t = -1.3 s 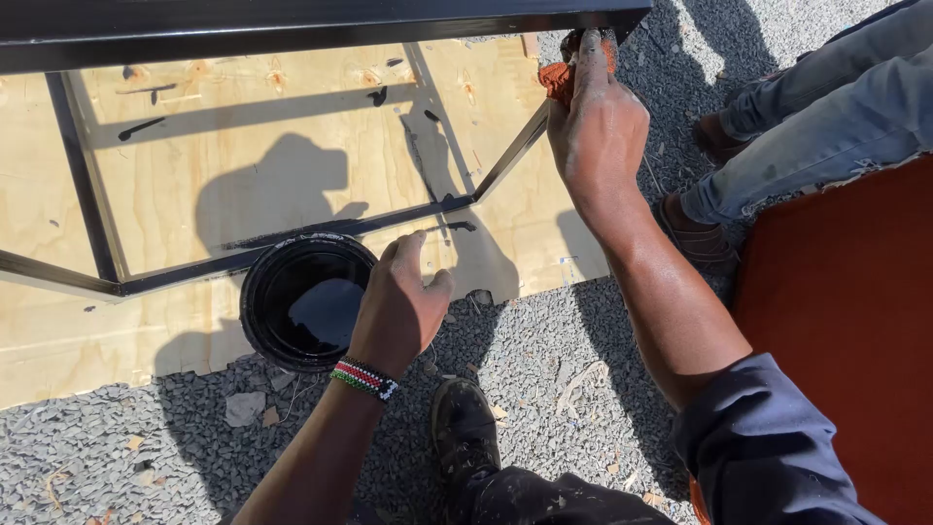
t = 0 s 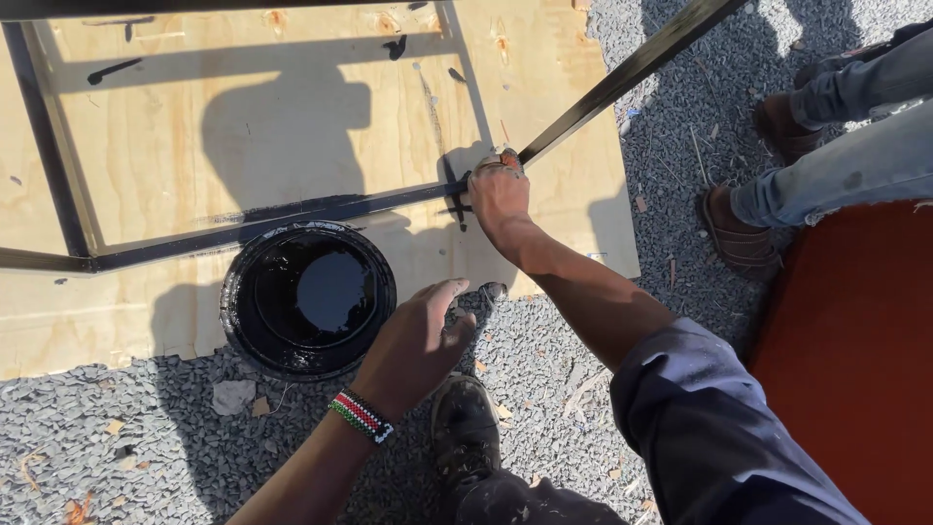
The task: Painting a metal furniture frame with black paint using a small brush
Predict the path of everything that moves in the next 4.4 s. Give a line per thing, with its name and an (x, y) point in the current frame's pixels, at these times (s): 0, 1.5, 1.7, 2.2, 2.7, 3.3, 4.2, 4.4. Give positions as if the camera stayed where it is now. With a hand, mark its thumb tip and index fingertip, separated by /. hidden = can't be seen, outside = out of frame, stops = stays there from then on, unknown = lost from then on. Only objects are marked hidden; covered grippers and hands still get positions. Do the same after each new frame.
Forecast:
small orange-handled paint dauber brush: (493, 163) (507, 195) (545, 171) (506, 160) (571, 146) (704, 116) (539, 176) (560, 172)
left hand: (476, 313)/(466, 282) (464, 294)/(462, 274) (477, 295)/(474, 275) (451, 306)/(454, 278) (460, 323)/(471, 295) (455, 329)/(465, 294) (573, 240)/(570, 224) (544, 246)/(543, 232)
right hand: (486, 180)/(495, 180) (508, 190)/(515, 190) (548, 165)/(554, 167) (511, 174)/(517, 156) (534, 151)/(541, 152) (696, 118)/(719, 105) (537, 184)/(544, 187) (560, 172)/(559, 169)

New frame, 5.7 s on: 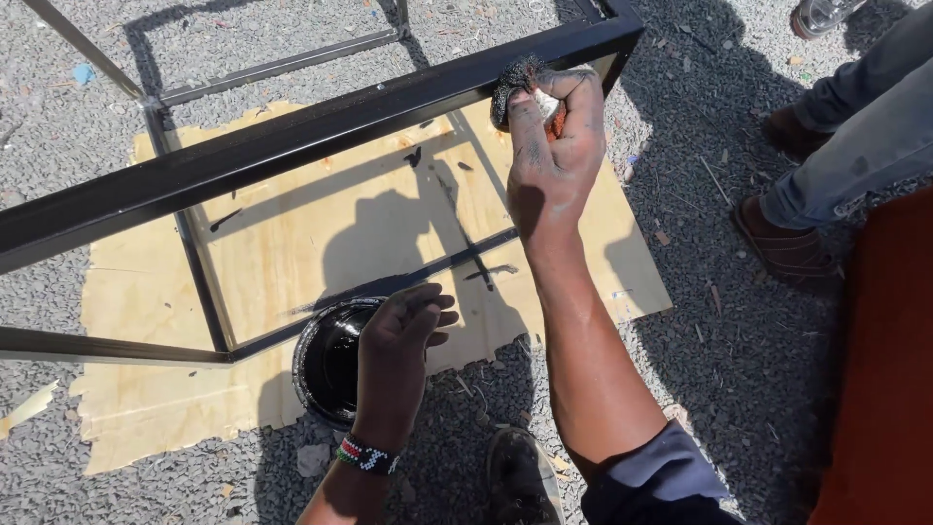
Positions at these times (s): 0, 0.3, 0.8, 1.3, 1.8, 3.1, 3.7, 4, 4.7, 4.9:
small orange-handled paint dauber brush: (534, 102) (331, 174) (13, 284) (18, 191) (728, 4) (63, 359) (239, 394) (359, 334) (375, 328) (395, 340)
bucket of black paint: (338, 362) (338, 362) (338, 362) (338, 362) (338, 362) (338, 362) (338, 362) (338, 362) (389, 333) (396, 324)
left hand: (433, 309)/(443, 291) (318, 343)/(334, 324) (96, 441)/(121, 401) (218, 359)/(239, 338) (323, 312)/(357, 290) outside outside (119, 426)/(148, 407) (326, 353)/(346, 344) (344, 350)/(352, 355)
right hand: (529, 95)/(534, 101) (323, 180)/(359, 205) outside/(26, 270) (31, 213)/(52, 185) (722, 18)/outside (72, 379)/(84, 357) (246, 401)/(226, 364) (358, 354)/(358, 321) (389, 344)/(389, 336) (382, 328)/(395, 332)

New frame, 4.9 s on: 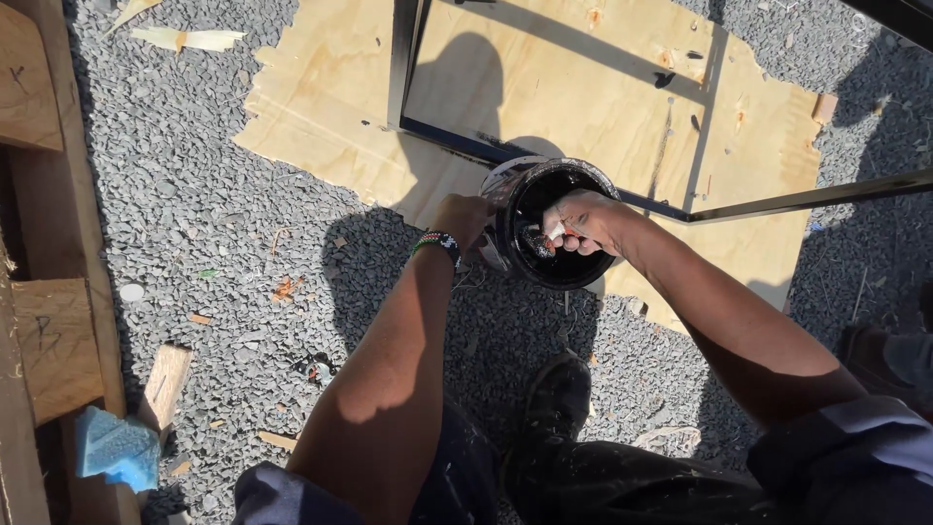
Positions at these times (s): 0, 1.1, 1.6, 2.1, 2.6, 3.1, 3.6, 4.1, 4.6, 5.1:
small orange-handled paint dauber brush: (548, 236) (562, 228) (561, 228) (435, 221) (397, 192) outside outside (396, 155) outside (407, 31)
bucket of black paint: (551, 223) (547, 214) (542, 214) (435, 206) (256, 196) (234, 214) stops
left hand: (480, 210)/(482, 219) (490, 195)/(484, 214) (470, 198)/(463, 209) (343, 191)/(340, 201) (234, 285)/(209, 249) (192, 110)/(187, 86) (267, 106)/(273, 74) (288, 210)/(312, 203) (359, 136)/(351, 97) (437, 225)/(443, 228)
right hand: (549, 220)/(550, 229) (567, 210)/(557, 223) (556, 216)/(551, 224) (411, 208)/(421, 217) (405, 182)/(392, 174) outside (477, 21)/outside (410, 161)/(399, 145) outside (391, 12)/(413, 8)

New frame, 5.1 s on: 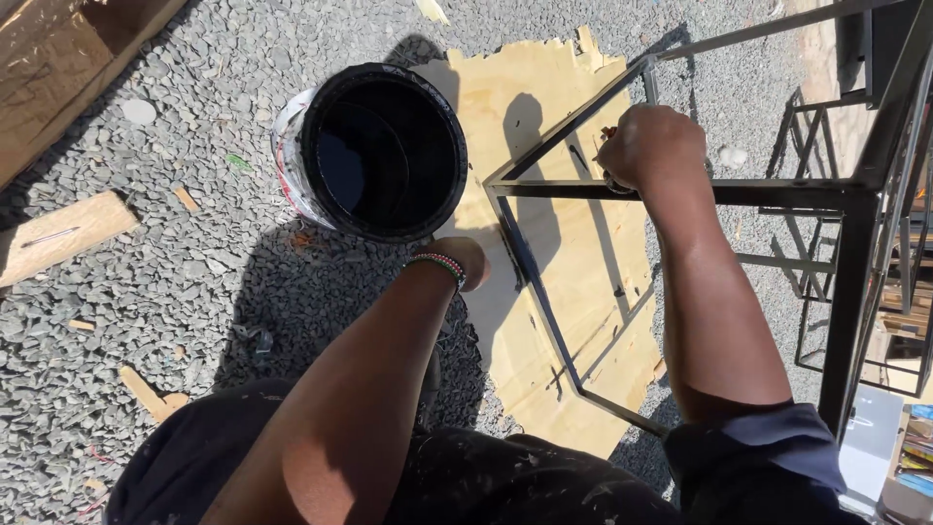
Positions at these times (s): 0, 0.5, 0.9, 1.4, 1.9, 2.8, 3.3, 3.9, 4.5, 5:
small orange-handled paint dauber brush: (614, 163) (611, 183) (608, 199) (520, 231) (548, 292) (525, 267) (543, 323) (563, 386) (584, 367) (549, 297)
left hand: (470, 277)/(466, 280) (454, 261)/(437, 292) (459, 263)/(442, 285) (463, 262)/(440, 278) (502, 304)/(489, 286) (479, 270)/(463, 261) (486, 274)/(474, 266) (557, 365)/(542, 356) (554, 363)/(538, 355) (527, 316)/(512, 308)
right hand: (623, 148)/(627, 155) (452, 191)/(460, 186) (588, 215)/(615, 186) (516, 229)/(525, 223) (543, 299)/(542, 299) (532, 265)/(529, 265) (532, 255)/(530, 251) (563, 395)/(554, 390) (589, 374)/(581, 365) (557, 300)/(550, 296)

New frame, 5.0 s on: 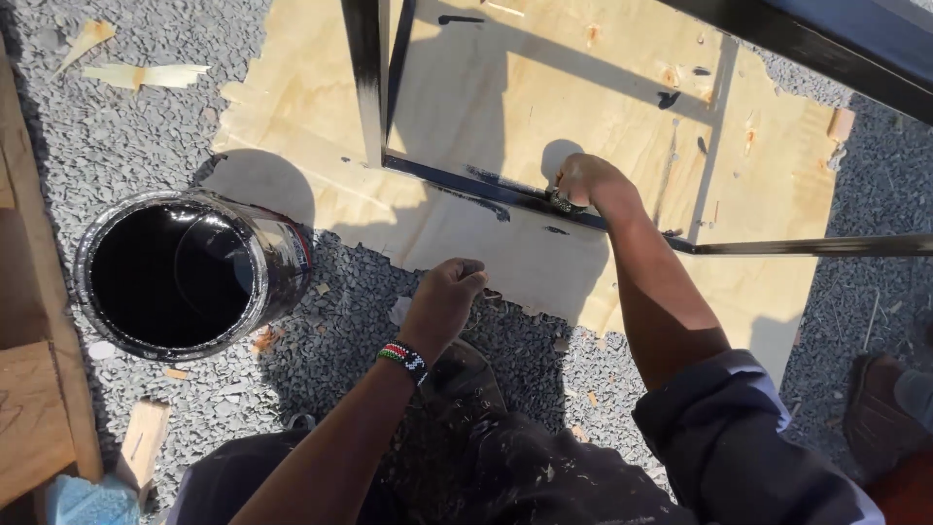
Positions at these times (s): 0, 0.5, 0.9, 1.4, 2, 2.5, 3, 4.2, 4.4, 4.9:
small orange-handled paint dauber brush: (561, 194) (457, 209) (345, 309) (268, 338) outside outside outside outside outside outside
bucket of black paint: (189, 273) (189, 273) (212, 263) (230, 288) (144, 87) outside outside stops
left hand: (482, 272)/(480, 265) (348, 326)/(353, 323) (148, 355)/(164, 334) (142, 344)/(163, 332) (36, 195)/(73, 185) outside outside outside outside outside
right hand: (567, 192)/(565, 189) (460, 205)/(462, 203) (343, 297)/(361, 274) (265, 319)/(282, 304) outside/(27, 203) outside/(176, 8) outside outside outside outside

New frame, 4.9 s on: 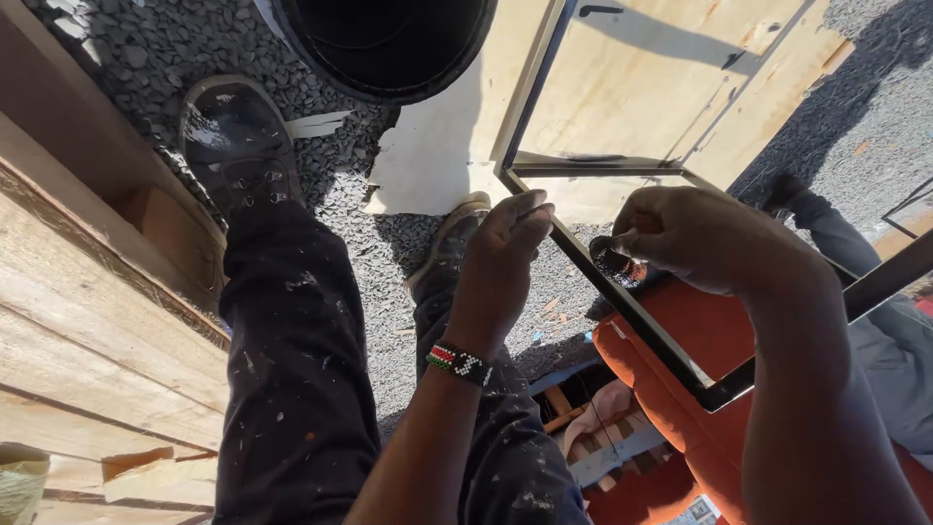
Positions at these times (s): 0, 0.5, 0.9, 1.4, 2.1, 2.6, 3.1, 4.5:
small orange-handled paint dauber brush: (618, 258) (674, 345) (674, 350) (687, 313) (757, 294) (826, 275) (631, 450) (642, 484)
left hand: (545, 218)/(548, 195) (613, 273)/(609, 255) (606, 267)/(606, 248) (602, 260)/(603, 239) (598, 238)/(604, 218) (621, 286)/(631, 260) (635, 293)/(641, 267) (607, 342)/(601, 315)
right hand: (621, 244)/(622, 250) (691, 328)/(682, 326) (689, 323)/(689, 335) (696, 308)/(686, 309) (699, 386)/(700, 394) (853, 267)/(894, 271) (625, 461)/(624, 424) (633, 486)/(651, 472)

